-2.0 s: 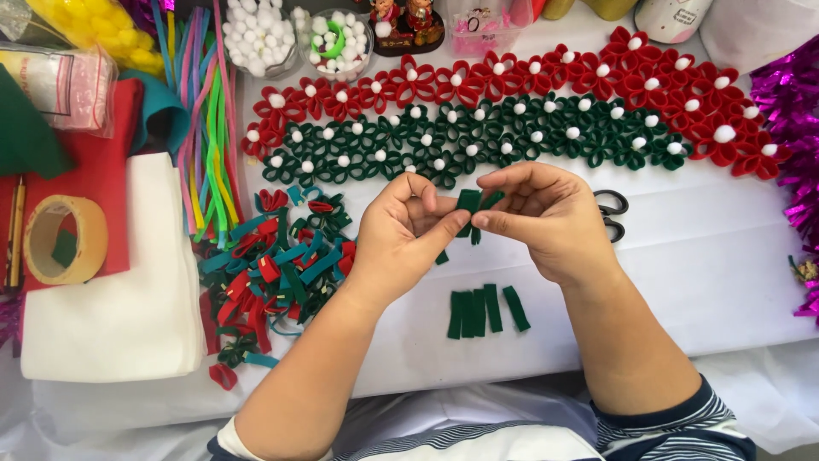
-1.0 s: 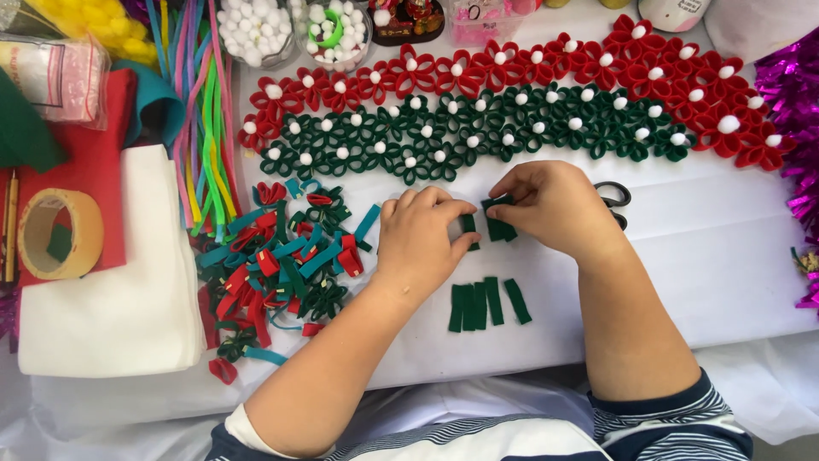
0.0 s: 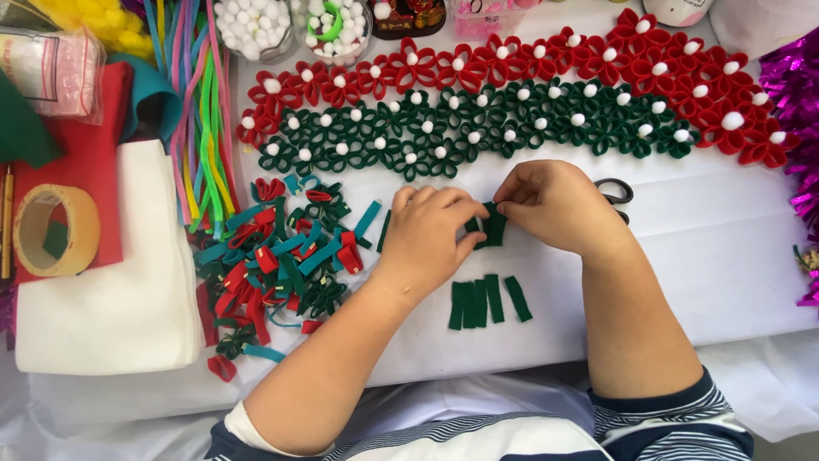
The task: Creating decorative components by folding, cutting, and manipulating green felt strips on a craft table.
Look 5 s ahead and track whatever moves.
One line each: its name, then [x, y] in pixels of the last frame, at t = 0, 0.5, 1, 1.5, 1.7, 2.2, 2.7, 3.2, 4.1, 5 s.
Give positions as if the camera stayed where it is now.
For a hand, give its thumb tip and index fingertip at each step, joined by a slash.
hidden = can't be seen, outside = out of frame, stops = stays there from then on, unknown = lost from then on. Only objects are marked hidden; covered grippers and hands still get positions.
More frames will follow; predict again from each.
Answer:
dark green felt strip: [494, 224] [510, 218] [514, 220] [527, 216] [531, 218] [508, 219] [510, 218] [514, 220] [506, 209] [530, 216]
dark green felt strip: [473, 230] [486, 225] [485, 224] [488, 213] [489, 210] [488, 219] [489, 222] [479, 204] [488, 216] [490, 211]
left hand: [478, 238]/[483, 216] [482, 233]/[486, 215] [490, 228]/[489, 199] [487, 220]/[481, 192] [486, 223]/[472, 198] [474, 223]/[483, 209] [478, 228]/[482, 216] [475, 219]/[490, 197] [477, 227]/[491, 189] [487, 222]/[490, 200]
right hand: [505, 212]/[498, 206] [524, 209]/[512, 198] [510, 206]/[512, 195] [523, 197]/[528, 181] [525, 205]/[528, 187] [519, 203]/[507, 186] [519, 209]/[506, 191] [521, 211]/[504, 195] [515, 205]/[506, 187] [535, 204]/[512, 193]

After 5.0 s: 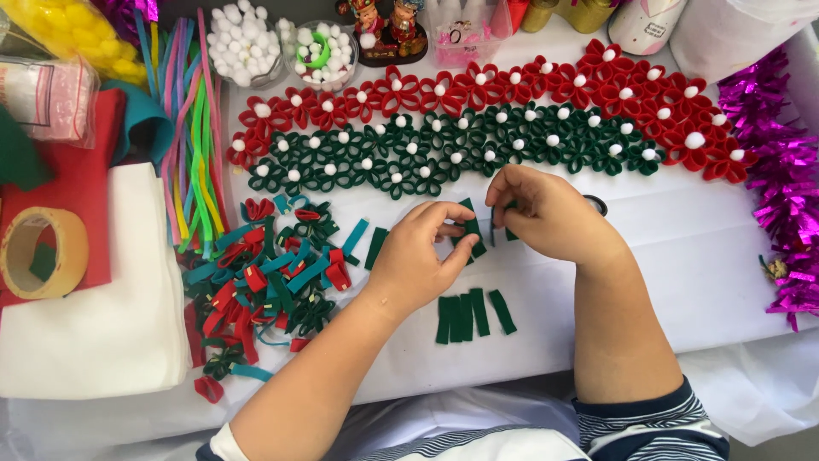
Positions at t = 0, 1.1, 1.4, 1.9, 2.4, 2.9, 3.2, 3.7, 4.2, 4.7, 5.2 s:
dark green felt strip: [375, 248] [375, 248] [375, 248] [375, 248] [375, 248] [375, 248] [376, 248] [378, 248] [385, 252] [372, 232] [434, 219]
dark green felt strip: [472, 228] [477, 221] [481, 229] [479, 227] [478, 239] [478, 240] [478, 240] [481, 238] [481, 241] stops
left hand: [470, 239]/[472, 218] [459, 250]/[474, 208] [462, 263]/[480, 218] [458, 245]/[478, 214] [461, 251]/[482, 221] [457, 243]/[462, 220] [411, 220]/[427, 200] [372, 248]/[391, 224] [381, 254]/[388, 227] [380, 242]/[382, 218] [435, 216]/[431, 200]
right hand: [514, 220]/[492, 211] [511, 236]/[491, 218] [514, 235]/[501, 210] [512, 216]/[514, 196] [487, 215]/[483, 193] [501, 218]/[497, 193] [498, 219]/[488, 197] [465, 230]/[459, 214] [431, 261]/[423, 247] [426, 270]/[422, 251] [457, 224]/[473, 213]

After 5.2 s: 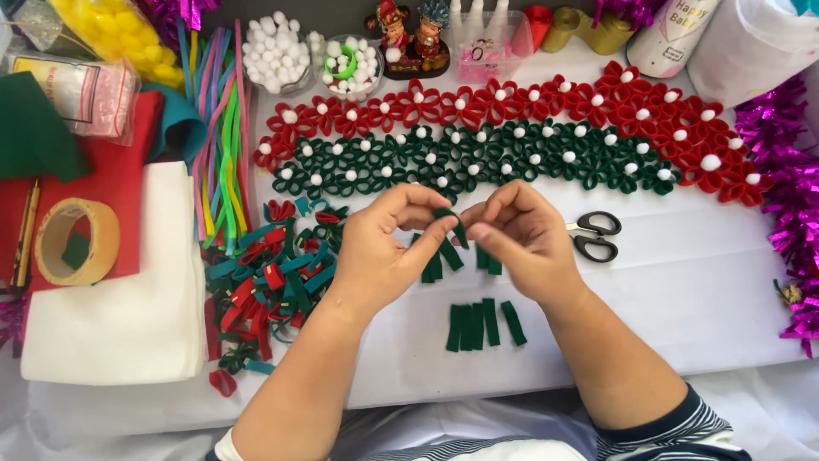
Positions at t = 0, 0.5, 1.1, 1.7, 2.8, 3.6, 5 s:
dark green felt strip: [452, 224] [456, 218] [446, 219] [468, 232] [455, 223] [426, 219] [460, 214]
left hand: [452, 222]/[449, 207] [455, 218]/[442, 202] [452, 222]/[449, 206] [478, 238]/[475, 221] [487, 238]/[479, 205] [455, 212]/[455, 209] [460, 222]/[460, 172]
right hand: [473, 231]/[488, 221] [471, 237]/[495, 227] [478, 246]/[504, 211] [497, 220]/[498, 261] [483, 227]/[483, 235] [574, 202]/[532, 204] [541, 200]/[573, 148]

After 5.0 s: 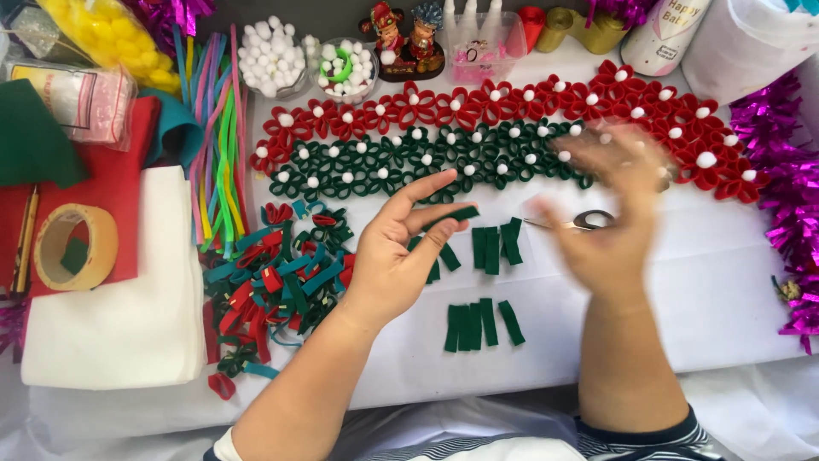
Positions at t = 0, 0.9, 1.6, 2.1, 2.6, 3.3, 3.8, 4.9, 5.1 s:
dark green felt strip: [452, 216] [464, 231] [491, 232] [473, 236] [473, 233] [473, 242] [471, 246] stops
left hand: [453, 224]/[451, 175] [470, 240]/[469, 220] [482, 256]/[475, 227] [476, 245]/[461, 230] [471, 236]/[464, 231] [482, 267]/[466, 226] [470, 244]/[465, 239] [477, 260]/[468, 246] [473, 259]/[466, 244]
right hand: [532, 201]/[563, 149] [481, 233]/[492, 229] [486, 239]/[513, 219] [478, 245]/[498, 232] [480, 245]/[480, 220] [485, 235]/[480, 231] [485, 238]/[485, 227] [485, 247]/[486, 242] [483, 251]/[485, 245]

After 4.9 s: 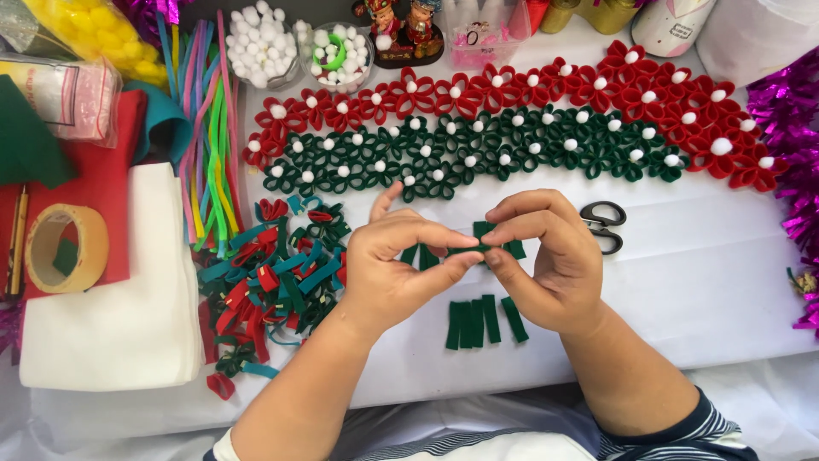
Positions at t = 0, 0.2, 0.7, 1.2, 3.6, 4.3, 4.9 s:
dark green felt strip: [470, 250] [471, 246] [441, 212] [451, 202] [424, 204] [449, 216] [448, 233]
left hand: [478, 258]/[469, 243] [475, 257]/[467, 241] [435, 220]/[435, 203] [446, 213]/[447, 197] [424, 213]/[427, 196] [451, 222]/[449, 203] [455, 241]/[455, 222]
right hand: [487, 244]/[488, 239] [485, 248]/[487, 241] [688, 180]/[679, 191] outside unknown

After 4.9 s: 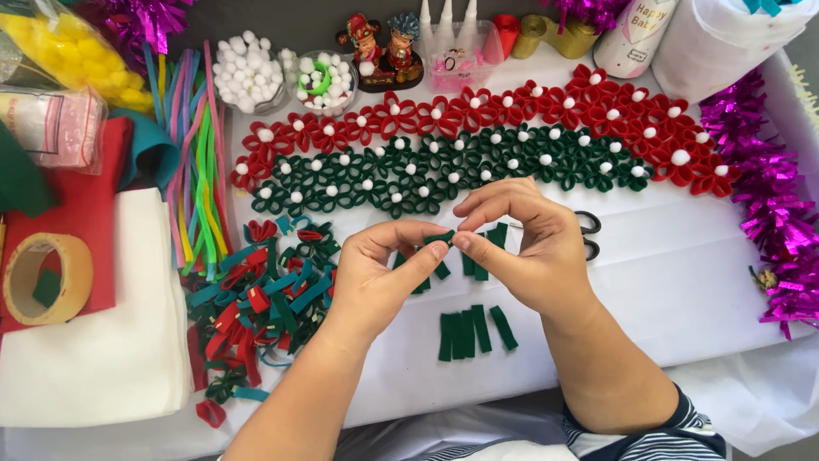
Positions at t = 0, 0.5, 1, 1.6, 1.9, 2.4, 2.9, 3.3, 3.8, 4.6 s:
dark green felt strip: [439, 239] [436, 245] [439, 253] [448, 264] [448, 289] [445, 277] [447, 260] [449, 236] [400, 213] [423, 214]
left hand: [446, 247]/[445, 229] [452, 251]/[445, 237] [449, 260]/[444, 249] [457, 274]/[450, 277] [459, 289]/[447, 282] [459, 282]/[447, 277] [462, 281]/[448, 257] [439, 243]/[434, 241] [389, 213]/[390, 208] [420, 219]/[422, 208]
right hand: [453, 234]/[465, 231] [454, 235]/[461, 238] [462, 248]/[470, 251] [457, 261]/[463, 259] [463, 289]/[499, 260] [467, 273]/[483, 252] [462, 256]/[469, 256] [475, 224]/[471, 227] [522, 155]/[531, 156] [455, 252]/[457, 240]

